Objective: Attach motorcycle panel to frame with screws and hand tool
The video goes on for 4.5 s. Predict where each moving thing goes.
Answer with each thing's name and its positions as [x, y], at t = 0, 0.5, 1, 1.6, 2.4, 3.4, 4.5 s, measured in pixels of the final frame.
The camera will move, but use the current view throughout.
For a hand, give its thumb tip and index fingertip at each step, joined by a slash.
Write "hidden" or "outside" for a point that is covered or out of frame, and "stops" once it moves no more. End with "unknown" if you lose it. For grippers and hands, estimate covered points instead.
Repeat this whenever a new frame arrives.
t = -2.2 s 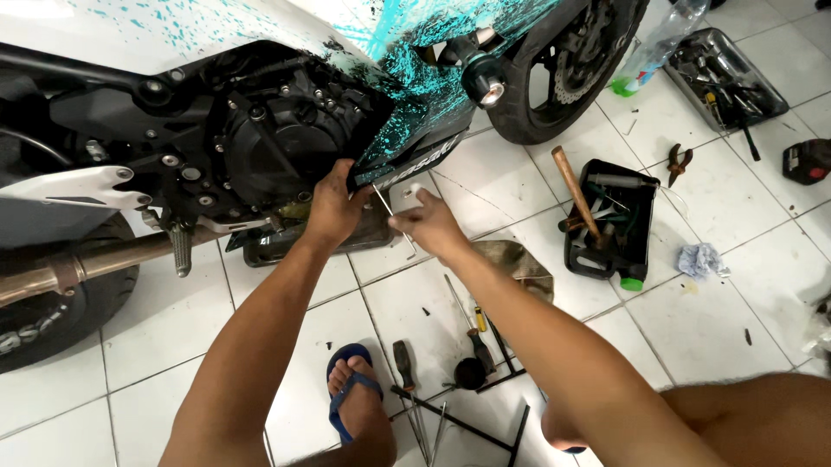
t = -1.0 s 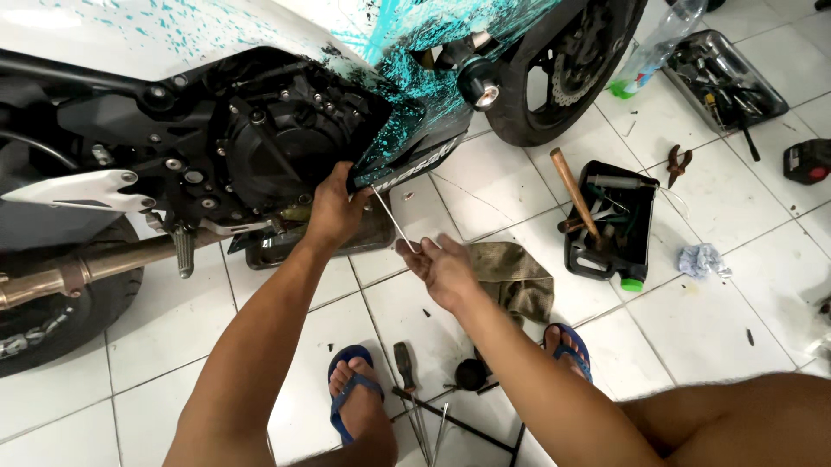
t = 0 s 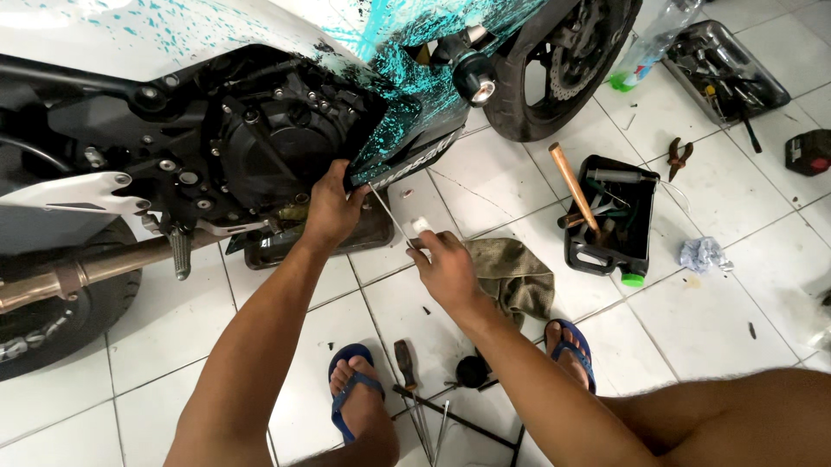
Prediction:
thin silver hex wrench: [390, 214] [390, 214] [392, 214] [391, 214] [392, 213] [426, 323] [426, 323]
teal-splattered motorcycle fairing panel: [408, 123] [410, 124] [410, 124] [409, 124] [409, 122] [406, 135] [410, 146]
left hand: [366, 184]/[353, 167] [369, 186]/[353, 168] [369, 185]/[352, 163] [366, 183]/[355, 165] [367, 183]/[353, 165] [330, 195]/[330, 197] [326, 214]/[331, 204]
right hand: [409, 250]/[415, 246] [411, 249]/[431, 241] [401, 252]/[425, 237] [405, 257]/[418, 251] [424, 238]/[429, 240] [417, 198]/[429, 196] [407, 186]/[393, 183]

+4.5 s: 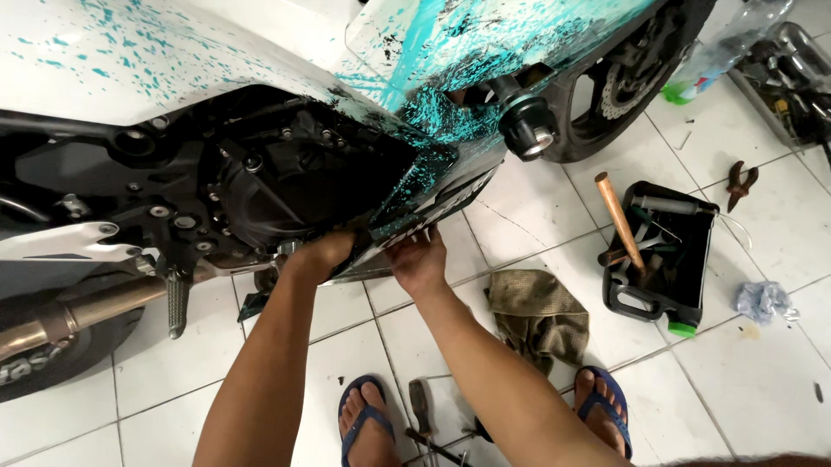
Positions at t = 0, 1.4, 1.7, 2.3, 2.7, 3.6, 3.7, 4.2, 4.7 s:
left hand: [339, 245]/[345, 234] [351, 256]/[359, 244] [342, 258]/[349, 248] [347, 245]/[354, 234] [363, 243]/[372, 229] [399, 162]/[395, 165] [398, 157]/[398, 160] [399, 165]/[397, 172] [390, 168]/[395, 169]
right hand: [430, 221]/[413, 217] [446, 222]/[433, 216] [440, 224]/[435, 217] [453, 222]/[441, 218] [472, 216]/[439, 212] [469, 214]/[436, 201] [469, 212]/[434, 200] [470, 214]/[437, 203] [462, 214]/[436, 205]

